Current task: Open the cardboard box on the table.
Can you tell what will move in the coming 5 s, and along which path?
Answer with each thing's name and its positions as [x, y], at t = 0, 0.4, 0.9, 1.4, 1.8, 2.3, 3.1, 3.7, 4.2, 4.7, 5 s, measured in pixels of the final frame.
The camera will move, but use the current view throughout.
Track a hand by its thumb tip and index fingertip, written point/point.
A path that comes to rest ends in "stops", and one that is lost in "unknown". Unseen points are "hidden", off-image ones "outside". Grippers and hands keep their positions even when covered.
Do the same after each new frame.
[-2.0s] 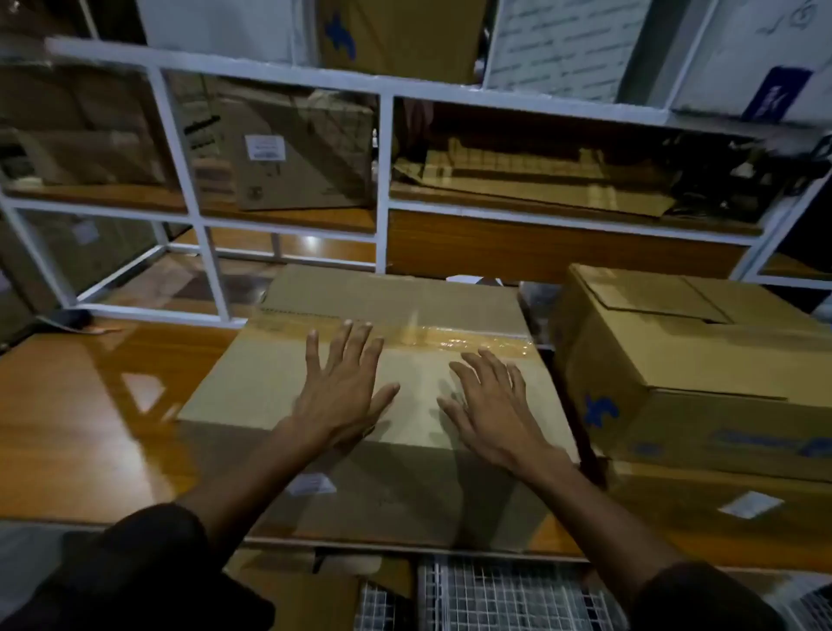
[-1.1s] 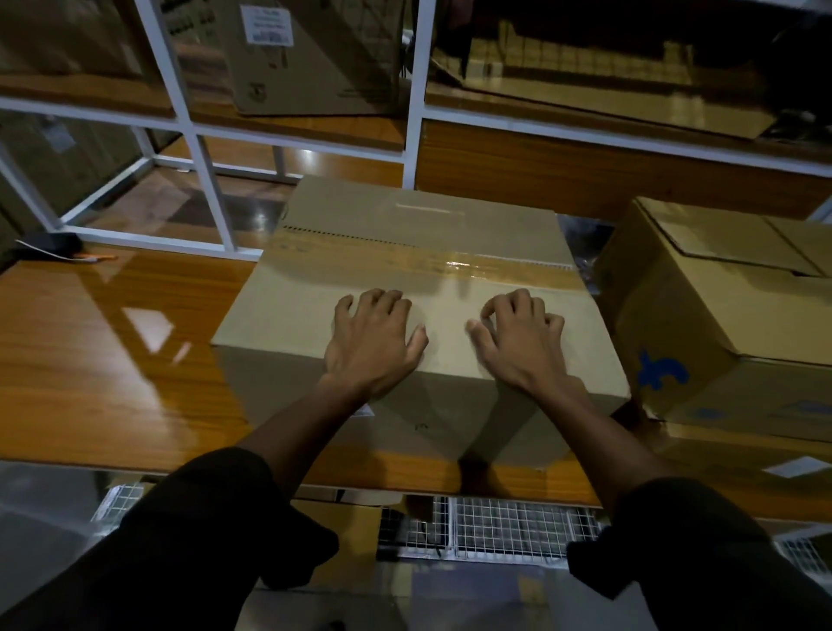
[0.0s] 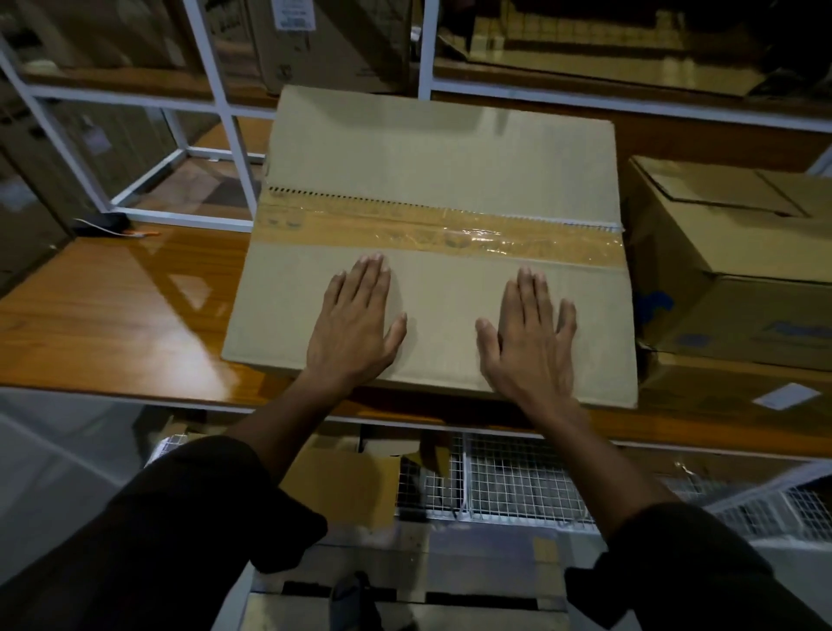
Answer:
large brown Stayfree cardboard box: [435, 254] [431, 238] [434, 204] [437, 198] [435, 205] [436, 244] [430, 250] [435, 252] [436, 248] [430, 277] [416, 289]
left hand: [401, 314]/[379, 266] [398, 320]/[378, 269] [407, 305]/[385, 258] [407, 301]/[389, 258] [402, 312]/[389, 263] [429, 247]/[417, 176] [418, 105]/[393, 153] [391, 224]/[373, 172] [384, 266]/[364, 197] [398, 341]/[369, 271] [388, 326]/[383, 284]
right hand: [486, 321]/[519, 279] [483, 327]/[515, 283] [467, 311]/[497, 275] [460, 313]/[486, 276] [458, 302]/[470, 265] [471, 269]/[477, 216] [488, 159]/[492, 152] [499, 220]/[519, 190] [495, 261]/[519, 210] [462, 343]/[481, 283] [461, 335]/[466, 301]

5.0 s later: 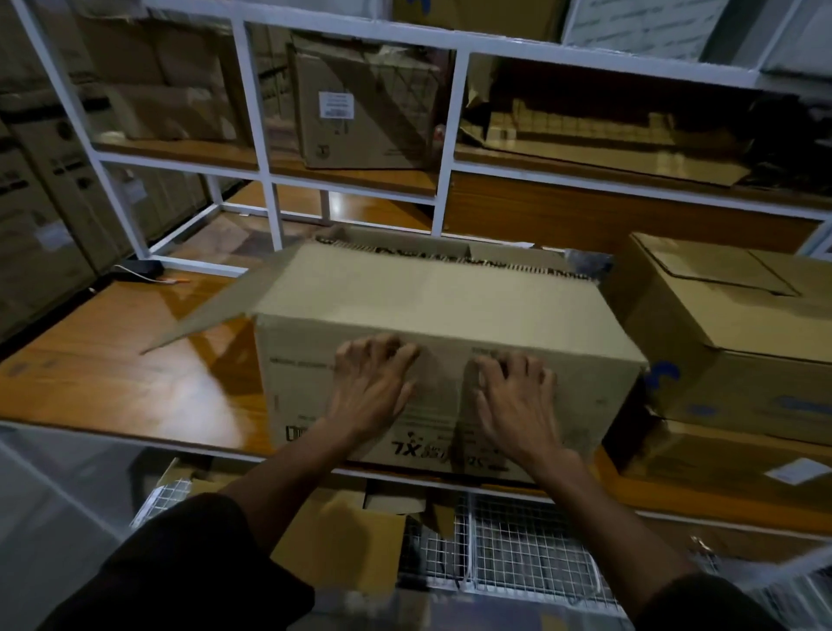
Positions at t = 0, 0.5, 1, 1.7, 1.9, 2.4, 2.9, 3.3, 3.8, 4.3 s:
large brown Stayfree cardboard box: [439, 351] [439, 359] [432, 365] [446, 359] [419, 362] [420, 369] [411, 351] [384, 351] [362, 362] [351, 376]
left hand: [411, 385]/[409, 345] [442, 346]/[428, 335] [438, 315]/[428, 292] [498, 285]/[481, 288] [495, 350]/[486, 351] [469, 413]/[460, 389] [441, 404]/[435, 386] [406, 412]/[402, 395] [388, 406]/[368, 404] [453, 399]/[427, 411]
right hand: [480, 397]/[486, 365] [451, 339]/[458, 333] [442, 289]/[453, 283] [492, 310]/[476, 304] [489, 365]/[490, 368] [484, 441]/[474, 418] [466, 405]/[462, 399] [491, 374]/[519, 336] [506, 377]/[522, 351] [488, 384]/[510, 363]

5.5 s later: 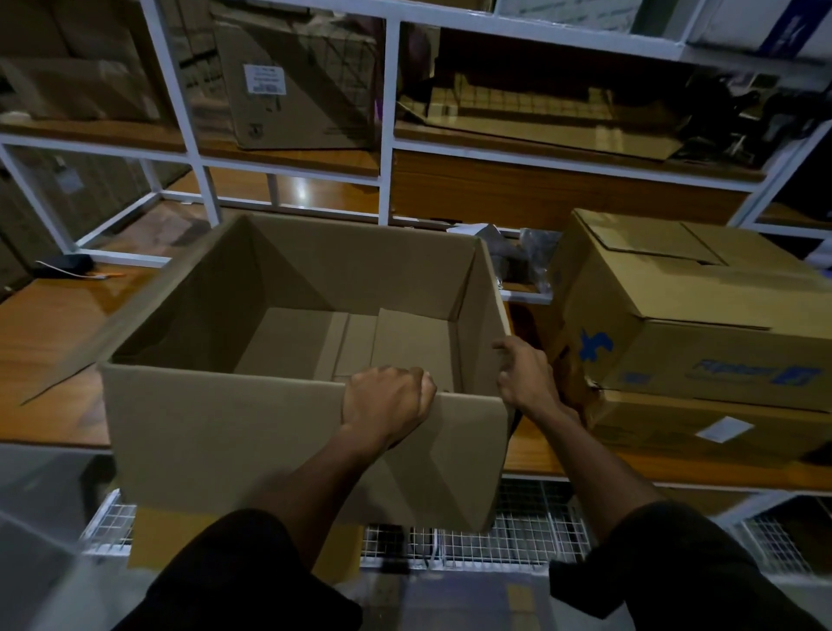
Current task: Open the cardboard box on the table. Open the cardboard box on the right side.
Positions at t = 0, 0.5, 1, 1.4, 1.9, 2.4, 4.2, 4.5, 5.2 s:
large brown Stayfree cardboard box: [325, 362] [347, 351] [336, 362] [353, 338] stops
yellow-brown Flipkart cardboard box: [689, 312] [689, 312] [689, 312] [734, 300] [711, 320] [693, 317] hidden [728, 208] [776, 228]
left hand: [427, 370]/[410, 388] [461, 351]/[443, 365] [550, 326]/[546, 315] [685, 276]/[681, 258] [682, 262]/[655, 248] [664, 252]/[626, 240] unknown
right hand: [501, 373]/[496, 343] [535, 359]/[524, 330] [567, 310]/[567, 304] [697, 256]/[686, 252] [762, 272]/[763, 277] [783, 265]/[802, 269] unknown

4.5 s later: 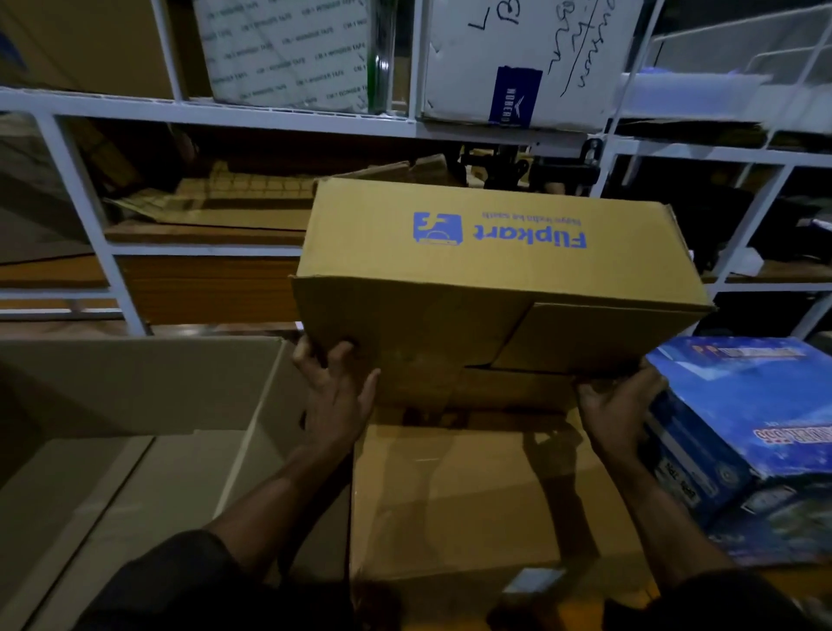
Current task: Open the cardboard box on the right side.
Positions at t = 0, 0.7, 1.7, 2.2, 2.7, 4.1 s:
yellow-brown Flipkart cardboard box: [494, 293] [484, 345] [454, 476] [478, 456] [485, 443] [434, 542]
left hand: [375, 373]/[350, 343] [350, 438]/[309, 408] [345, 552]/[349, 499] [444, 507]/[450, 459] [375, 429]/[365, 388] [442, 528]/[427, 536]
right hand: [581, 385]/[635, 366] [541, 395]/[620, 397] [474, 528]/[480, 526] [453, 420]/[448, 382] [392, 417]/[394, 398] [466, 525]/[434, 503]

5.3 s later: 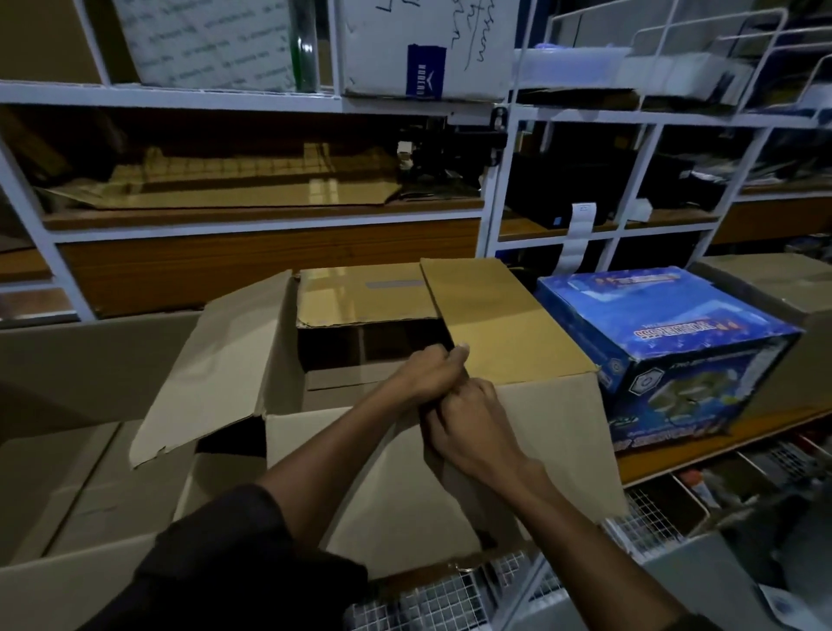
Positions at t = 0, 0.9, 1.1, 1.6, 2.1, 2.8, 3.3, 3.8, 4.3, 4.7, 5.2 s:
yellow-brown Flipkart cardboard box: [416, 390] [424, 384] [425, 383] [427, 389] [423, 395] [423, 405] [423, 394] [403, 360] [406, 364] [417, 380] [432, 386]
left hand: [467, 343]/[457, 368] [513, 358]/[500, 351] [514, 358]/[501, 357] [523, 365]/[514, 358] [523, 375]/[515, 369] [482, 366]/[472, 376] [405, 327]/[397, 297] [372, 294]/[361, 254] [379, 298]/[368, 261] [418, 351]/[406, 321] [433, 432]/[408, 402]
right hand: [428, 402]/[430, 409] [539, 338]/[554, 316] [538, 338]/[550, 332] [537, 349]/[546, 346] [538, 357]/[547, 348] [494, 369]/[492, 360] [436, 347]/[429, 320] [407, 287]/[407, 251] [410, 296]/[408, 258] [428, 343]/[421, 325] [488, 465]/[473, 427]

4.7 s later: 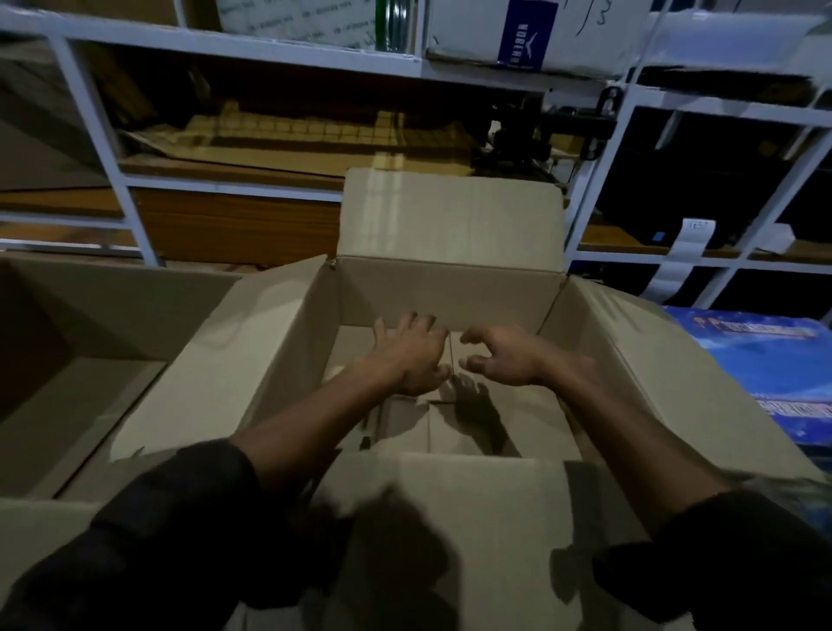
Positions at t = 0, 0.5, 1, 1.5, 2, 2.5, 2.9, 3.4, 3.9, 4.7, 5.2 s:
yellow-brown Flipkart cardboard box: [442, 397] [453, 414] [462, 397] [328, 342] outside outside outside outside outside outside outside
left hand: [450, 365]/[444, 327] [438, 475]/[421, 427] [405, 470]/[415, 421] [228, 427]/[241, 358] outside outside outside outside outside outside outside
right hand: [462, 358]/[460, 335] [496, 532]/[489, 477] [507, 486]/[520, 479] [376, 465]/[392, 435] outside outside outside outside outside outside outside

